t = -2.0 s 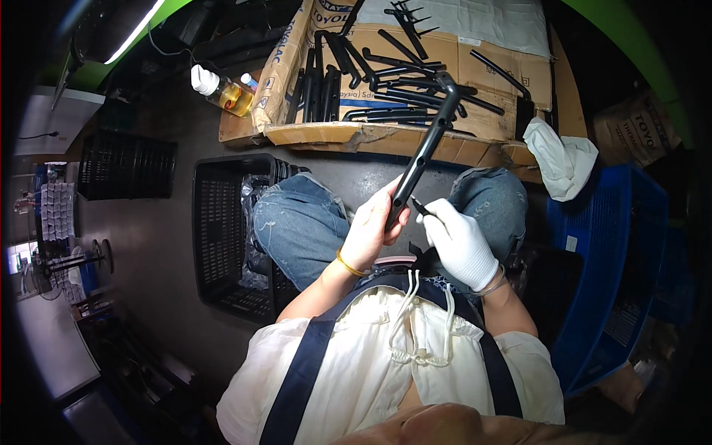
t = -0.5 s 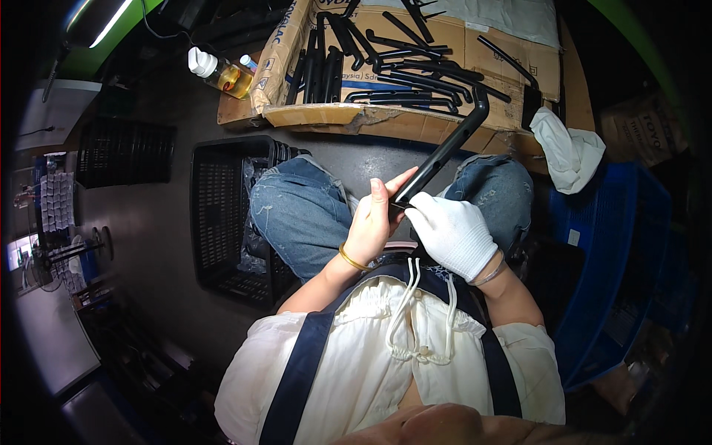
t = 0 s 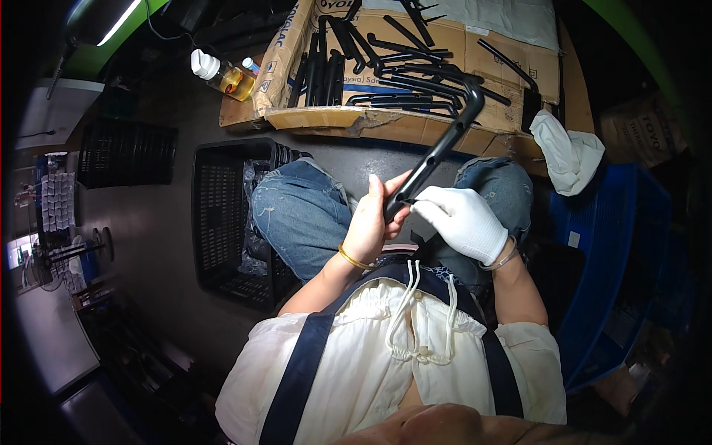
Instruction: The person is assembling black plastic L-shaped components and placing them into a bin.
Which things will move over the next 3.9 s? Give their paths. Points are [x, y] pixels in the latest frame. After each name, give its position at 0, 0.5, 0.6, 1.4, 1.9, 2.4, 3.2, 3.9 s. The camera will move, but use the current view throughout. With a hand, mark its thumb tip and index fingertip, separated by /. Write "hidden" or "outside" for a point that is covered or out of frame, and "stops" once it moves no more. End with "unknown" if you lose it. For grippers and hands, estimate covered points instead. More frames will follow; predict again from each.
black L-shaped plastic handle: [435, 155] [421, 147] [422, 147] [430, 152] [423, 146] [403, 133] [418, 143] [436, 149]
small black trimming knife: [414, 201] [406, 208] [406, 209] [404, 213] [406, 203] [425, 197] [406, 207] [412, 215]
left hand: [372, 173]/[410, 174] [381, 179]/[405, 165] [382, 180]/[406, 167] [380, 182]/[406, 173] [383, 183]/[402, 169] [391, 207]/[393, 162] [396, 218]/[401, 168] [400, 225]/[411, 181]
right hand: [421, 207]/[422, 207] [405, 216]/[412, 213] [404, 215]/[413, 213] [404, 218]/[413, 218] [403, 217]/[408, 213] [429, 205]/[428, 196] [406, 225]/[415, 211] [419, 225]/[422, 215]

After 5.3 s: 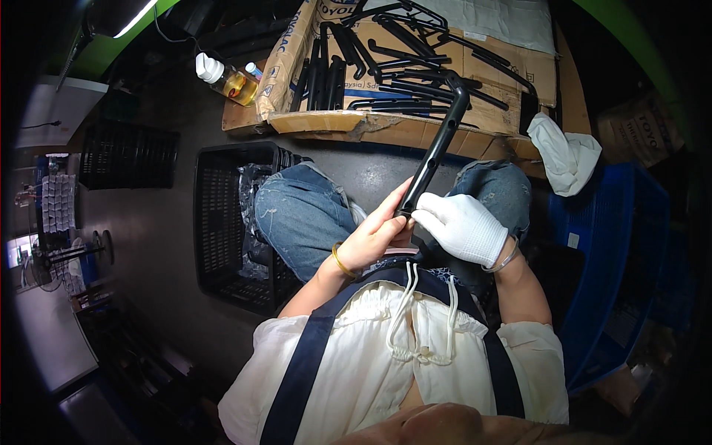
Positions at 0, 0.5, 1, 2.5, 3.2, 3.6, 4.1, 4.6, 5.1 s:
black L-shaped plastic handle: [439, 145] [441, 149] [418, 137] [404, 131] [439, 134] [421, 139] [414, 131] [414, 132] [402, 132]
small black trimming knife: [413, 214] [413, 216] [440, 173] [435, 201] [442, 165] [430, 180] [413, 201] stops
left hand: [404, 224]/[414, 183] [404, 223]/[415, 183] [410, 212]/[403, 170] [400, 203]/[393, 164] [417, 202]/[401, 180] [403, 195]/[412, 175] [404, 202]/[402, 166] [402, 202]/[395, 167] [399, 200]/[392, 170]
right hand: [421, 218]/[422, 213] [422, 219]/[423, 213] [419, 176]/[424, 177] [413, 197]/[421, 188] [415, 161]/[420, 161] [426, 172]/[419, 173] [415, 207]/[423, 209] [413, 215]/[417, 214] [408, 211]/[416, 213]

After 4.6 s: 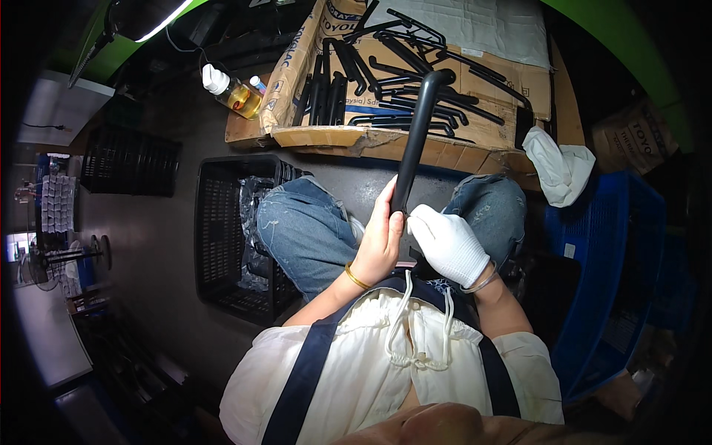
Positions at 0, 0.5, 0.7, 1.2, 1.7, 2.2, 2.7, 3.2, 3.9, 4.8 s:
black L-shaped plastic handle: [413, 147] [401, 147] [402, 147] [398, 149] [412, 218] [387, 212] [392, 214] [395, 216] [369, 219] [374, 209]
small black trimming knife: [409, 216] [406, 214] [406, 214] [406, 213] [410, 209] [415, 206] [404, 213] [407, 216] [435, 194] [381, 226]
left hand: [401, 214]/[394, 180] [397, 212]/[391, 184] [396, 211]/[392, 184] [397, 212]/[389, 183] [392, 231]/[409, 239] [387, 207]/[399, 203] [394, 213]/[400, 210] [397, 218]/[401, 213] [381, 204]/[389, 198] [373, 229]/[372, 225]
right hand: [411, 226]/[415, 226] [407, 223]/[414, 225] [407, 223]/[414, 224] [402, 223]/[410, 224] [438, 172]/[440, 170] [422, 216]/[416, 205] [413, 221]/[413, 217] [414, 222]/[418, 222] [423, 199]/[425, 189] [390, 235]/[390, 231]

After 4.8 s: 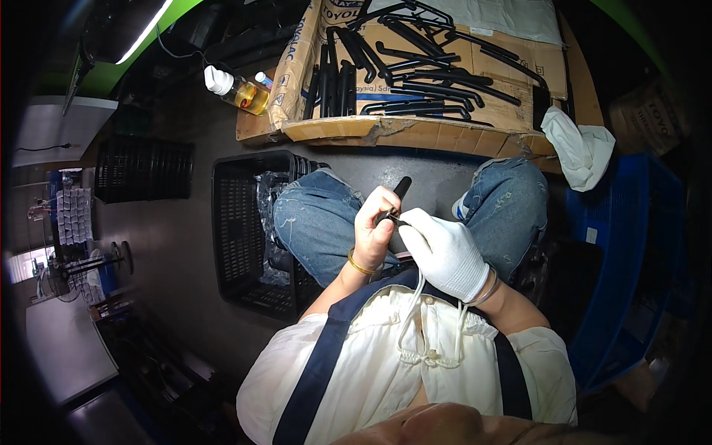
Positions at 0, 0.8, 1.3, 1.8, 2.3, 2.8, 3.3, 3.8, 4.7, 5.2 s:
black L-shaped plastic handle: [392, 202] [388, 204] [392, 198] [382, 223] [386, 215] [249, 223] [297, 236] [280, 227] hidden hidden
black L-shaped plastic handle: [403, 106] [403, 106] [403, 106] [403, 106] [403, 106] hidden hidden hidden [407, 99] [456, 142]
small black trimming knife: [399, 221] [400, 225] [413, 211] hidden hidden hidden hidden [442, 189] [537, 179] [521, 150]
left hand: [392, 225]/[391, 219] [394, 232]/[390, 224] [384, 230]/[393, 224] [314, 170]/[340, 180] [332, 159]/[361, 164] [248, 219]/[255, 216] [306, 241]/[306, 240] [259, 218]/[257, 214] [386, 113]/[384, 99] [427, 150]/[419, 140]
right hand: [410, 230]/[409, 226] [410, 230]/[411, 228] [395, 216]/[396, 210] [416, 225]/[420, 217] [406, 265]/[422, 261] [401, 214]/[400, 214] [411, 204]/[417, 208] [437, 194]/[437, 182] [532, 178]/[527, 161] [500, 148]/[494, 142]

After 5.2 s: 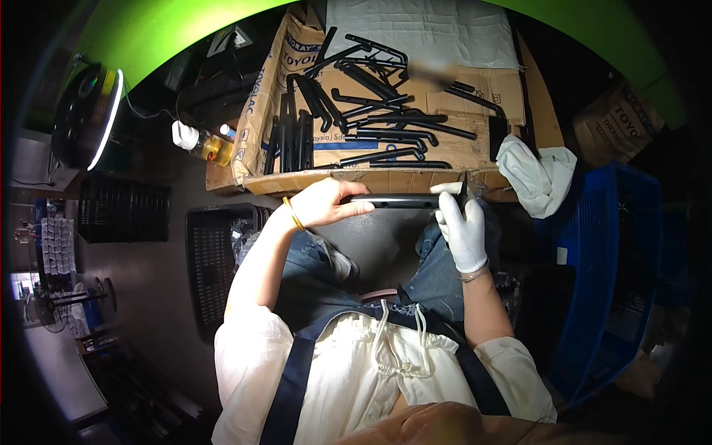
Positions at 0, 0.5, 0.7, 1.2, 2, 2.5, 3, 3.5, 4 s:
black L-shaped plastic handle: [387, 201] [344, 184] [352, 199] [384, 217] [392, 222] [393, 225] [377, 220] [360, 213] [364, 209]
small black trimming knife: [463, 195] [423, 227] [419, 237] [388, 250] [385, 256] [387, 259] [411, 223] [389, 251] [392, 251]
left hand: [368, 205]/[363, 194] [398, 217]/[394, 196] [372, 221]/[378, 211] [360, 227]/[395, 221] [358, 228]/[398, 227] [361, 228]/[399, 228] [394, 248]/[396, 236] [378, 247]/[386, 225] [380, 248]/[383, 225]
right hand: [441, 196]/[435, 190] [416, 227]/[409, 228] [422, 243]/[415, 246] [394, 254]/[398, 252] [393, 260]/[399, 258] [397, 261]/[398, 257] [398, 224]/[388, 222] [393, 256]/[399, 257] [395, 258]/[400, 257]

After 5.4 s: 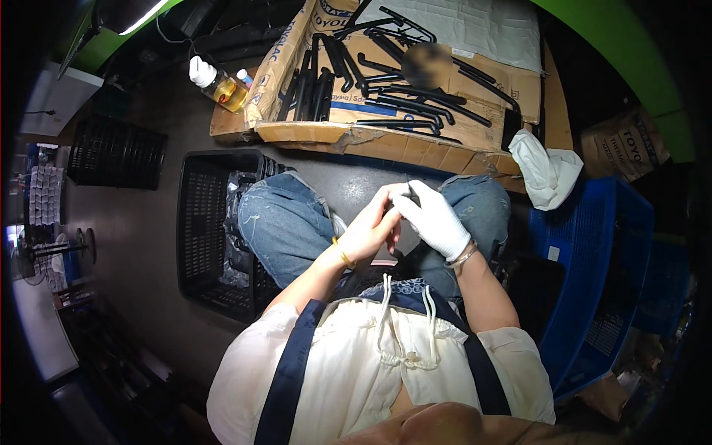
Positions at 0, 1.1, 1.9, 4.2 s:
black L-shaped plastic handle: [394, 211] [386, 217] [323, 218] [305, 175]
left hand: [400, 210]/[407, 199] [391, 215]/[394, 207] [299, 182]/[323, 170] [289, 198]/[306, 193]
right hand: [407, 194]/[405, 198] [418, 205]/[418, 205] [311, 187]/[302, 175] [327, 177]/[328, 170]

